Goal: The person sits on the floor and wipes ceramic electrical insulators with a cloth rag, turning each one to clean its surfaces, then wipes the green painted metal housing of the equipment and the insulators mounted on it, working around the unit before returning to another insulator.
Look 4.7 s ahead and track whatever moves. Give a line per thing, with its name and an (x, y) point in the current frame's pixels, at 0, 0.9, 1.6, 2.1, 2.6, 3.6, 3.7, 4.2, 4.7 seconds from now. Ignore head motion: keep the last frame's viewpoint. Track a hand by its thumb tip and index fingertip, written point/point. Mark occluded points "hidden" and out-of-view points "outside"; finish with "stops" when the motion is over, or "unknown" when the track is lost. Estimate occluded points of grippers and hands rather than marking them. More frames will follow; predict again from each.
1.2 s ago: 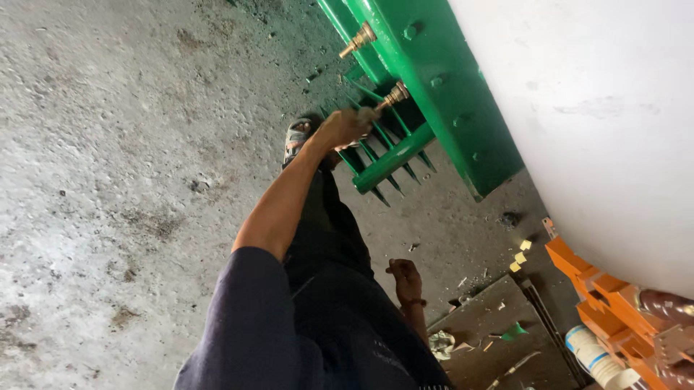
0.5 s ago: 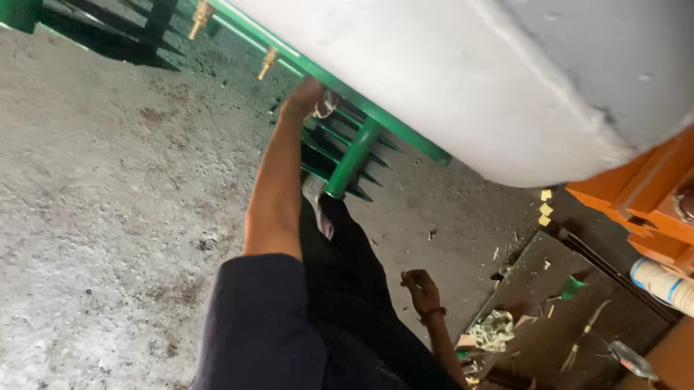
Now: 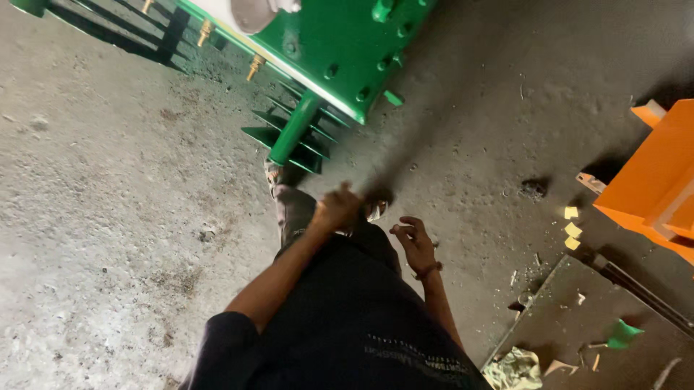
beige cloth rag: (351, 214) (529, 123) outside outside outside outside outside outside outside
left hand: (352, 210)/(360, 185) (505, 117)/(510, 102) outside outside outside outside outside outside outside
right hand: (398, 229)/(402, 221) (553, 134)/(561, 131) outside outside outside outside outside outside outside

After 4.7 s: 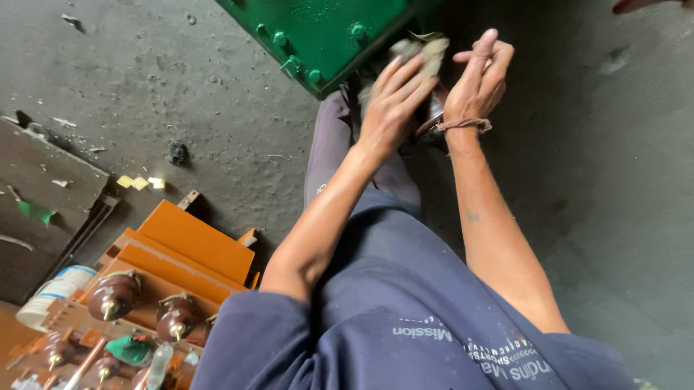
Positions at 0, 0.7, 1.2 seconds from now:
beige cloth rag: (415, 60) (384, 87) (402, 131)
left hand: (423, 94)/(436, 76) (413, 101)/(396, 80) (394, 111)/(406, 107)
right hand: (494, 37)/(479, 47) (480, 66)/(471, 58) (501, 98)/(490, 93)

